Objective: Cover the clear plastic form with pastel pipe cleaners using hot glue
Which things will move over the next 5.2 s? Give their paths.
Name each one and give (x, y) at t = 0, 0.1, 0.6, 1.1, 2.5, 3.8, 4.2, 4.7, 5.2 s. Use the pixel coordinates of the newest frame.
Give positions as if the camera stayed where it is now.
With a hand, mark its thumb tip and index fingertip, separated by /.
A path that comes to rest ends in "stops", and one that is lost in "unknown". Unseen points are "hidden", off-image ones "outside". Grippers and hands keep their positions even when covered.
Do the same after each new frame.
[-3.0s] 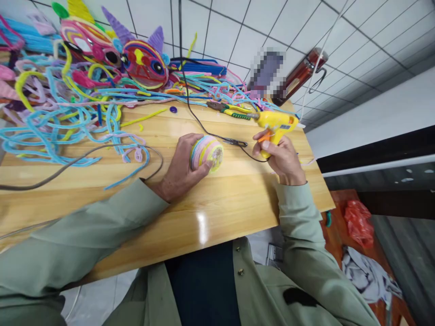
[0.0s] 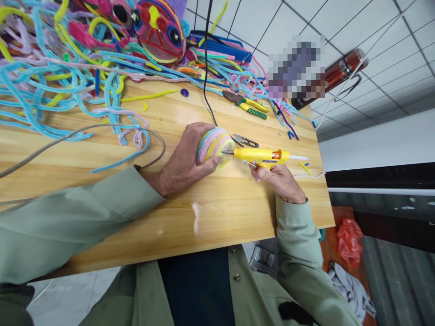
plastic form wrapped in pastel pipe cleaners: (215, 148) (215, 147) (215, 147) (215, 147) (218, 153) (203, 177) (174, 192) (163, 185) hidden
yellow hot glue gun: (262, 157) (262, 156) (262, 156) (272, 151) (316, 141) (306, 146) stops
left hand: (218, 159)/(218, 131) (218, 160)/(218, 131) (218, 160)/(217, 131) (216, 159)/(215, 129) (218, 162)/(218, 133) (207, 189)/(204, 151) (187, 221)/(166, 154) (182, 219)/(147, 141) unknown
right hand: (255, 170)/(255, 175) (255, 170)/(255, 176) (257, 170)/(256, 176) (270, 165)/(257, 168) (300, 135)/(305, 133) (215, 114)/(218, 118) (151, 111)/(147, 112) (143, 105)/(144, 106) (61, 89)/(48, 95)

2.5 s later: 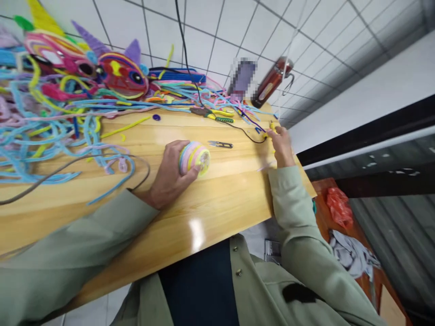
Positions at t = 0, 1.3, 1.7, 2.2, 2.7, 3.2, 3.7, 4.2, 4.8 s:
plastic form wrapped in pastel pipe cleaners: (194, 159) (184, 181) (158, 194) (148, 190) (111, 105) (134, 129) (162, 151) (168, 147) (195, 166)
yellow hot glue gun: (272, 130) (264, 136) stops
light blue pipe cleaner: hidden hidden hidden hidden hidden hidden (67, 77) (108, 36) (176, 94)
tangle of blue and yellow pipe cleaners: (51, 140) (51, 140) (51, 140) (51, 140) (51, 140) (51, 140) (83, 118) (75, 128) (53, 133)
left hand: (196, 167)/(190, 144) (189, 190)/(179, 160) (175, 216)/(144, 167) (170, 214)/(128, 161) unknown
right hand: (261, 128)/(264, 126) (182, 130)/(187, 132) (128, 140)/(125, 141) (120, 137)/(121, 138) (44, 141)/(32, 149) outside (84, 93)/(104, 87) (127, 46)/(143, 46) (176, 84)/(183, 84)

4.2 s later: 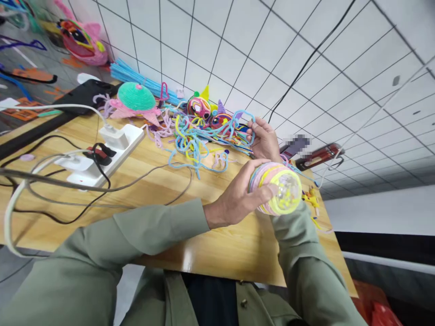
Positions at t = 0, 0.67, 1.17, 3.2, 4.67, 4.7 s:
plastic form wrapped in pastel pipe cleaners: (275, 188) (278, 204) (281, 203) hidden (262, 189) (263, 192)
light blue pipe cleaner: (241, 115) (255, 147) hidden hidden hidden hidden
tangle of blue and yellow pipe cleaners: (192, 145) (203, 154) stops
left hand: (286, 190)/(273, 166) (287, 205)/(276, 182) (288, 204)/(281, 180) unknown
right hand: (251, 123)/(253, 121) (260, 143)/(262, 143) (208, 144)/(211, 150) (262, 155)/(259, 154) (269, 187)/(265, 186) (270, 186)/(264, 186)

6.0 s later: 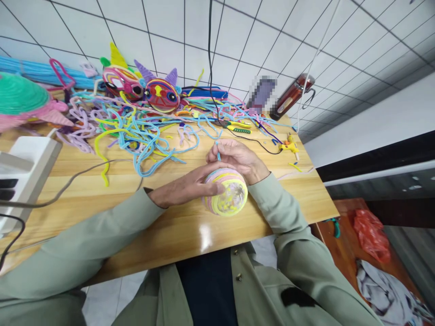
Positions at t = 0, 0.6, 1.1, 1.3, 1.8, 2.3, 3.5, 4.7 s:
plastic form wrapped in pastel pipe cleaners: (226, 191) (224, 192) (219, 177) (216, 174) (214, 172) (213, 172) (214, 171) (212, 168)
light blue pipe cleaner: (217, 149) (220, 140) (257, 158) (252, 160) (255, 163) (255, 161) (253, 148) (241, 146)
left hand: (232, 190)/(236, 177) (231, 191)/(235, 177) (225, 176)/(225, 163) (222, 174)/(221, 158) (221, 173)/(217, 158) (220, 174)/(218, 158) (220, 175)/(217, 158) (217, 169)/(213, 155)
right hand: (216, 146)/(216, 155) (220, 148)/(218, 155) (248, 131)/(250, 134) (238, 158)/(237, 159) (224, 170)/(221, 172) (225, 171)/(218, 173) (227, 170)/(219, 171) (212, 183)/(212, 171)

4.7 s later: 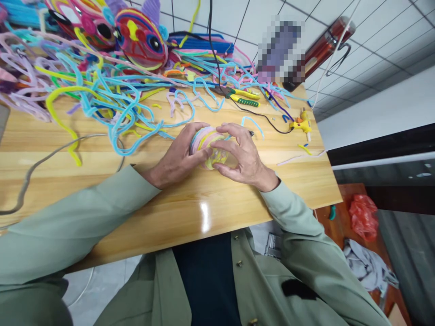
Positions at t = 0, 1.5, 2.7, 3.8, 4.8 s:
light blue pipe cleaner: (247, 120) (245, 123) (236, 133) (238, 132) (239, 131)
right hand: (210, 166)/(209, 152) (208, 166)/(211, 144) (223, 156)/(224, 153) (240, 141)/(238, 142) (264, 134)/(254, 147)

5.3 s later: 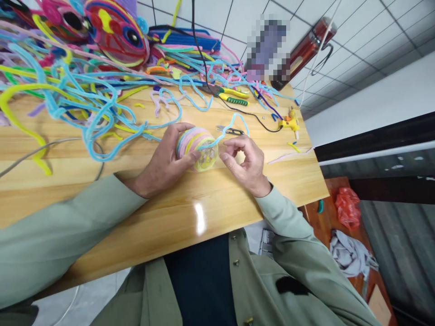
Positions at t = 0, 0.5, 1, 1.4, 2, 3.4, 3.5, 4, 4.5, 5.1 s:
plastic form wrapped in pastel pipe cleaners: (197, 149) (197, 149) (198, 152) (199, 154) (199, 155) (199, 156) (199, 156) (200, 157) (199, 156) (198, 151)
light blue pipe cleaner: (228, 128) (225, 124) (233, 130) (213, 147) (212, 150) (216, 156) (241, 190) (240, 176) (240, 183) (238, 181)
left hand: (202, 153)/(195, 130) (203, 153)/(196, 131) (204, 157)/(202, 137) (205, 157)/(204, 138) (206, 161)/(207, 140) (208, 162)/(206, 140) (209, 163)/(207, 141) (211, 166)/(207, 142) (208, 162)/(204, 139) (205, 160)/(202, 135)
right hand: (219, 155)/(218, 146) (215, 161)/(204, 146) (217, 153)/(203, 154) (215, 153)/(205, 157) (218, 153)/(209, 158) (216, 154)/(215, 154) (216, 153)/(215, 154) (210, 156)/(218, 152) (210, 153)/(209, 135) (209, 146)/(203, 132)

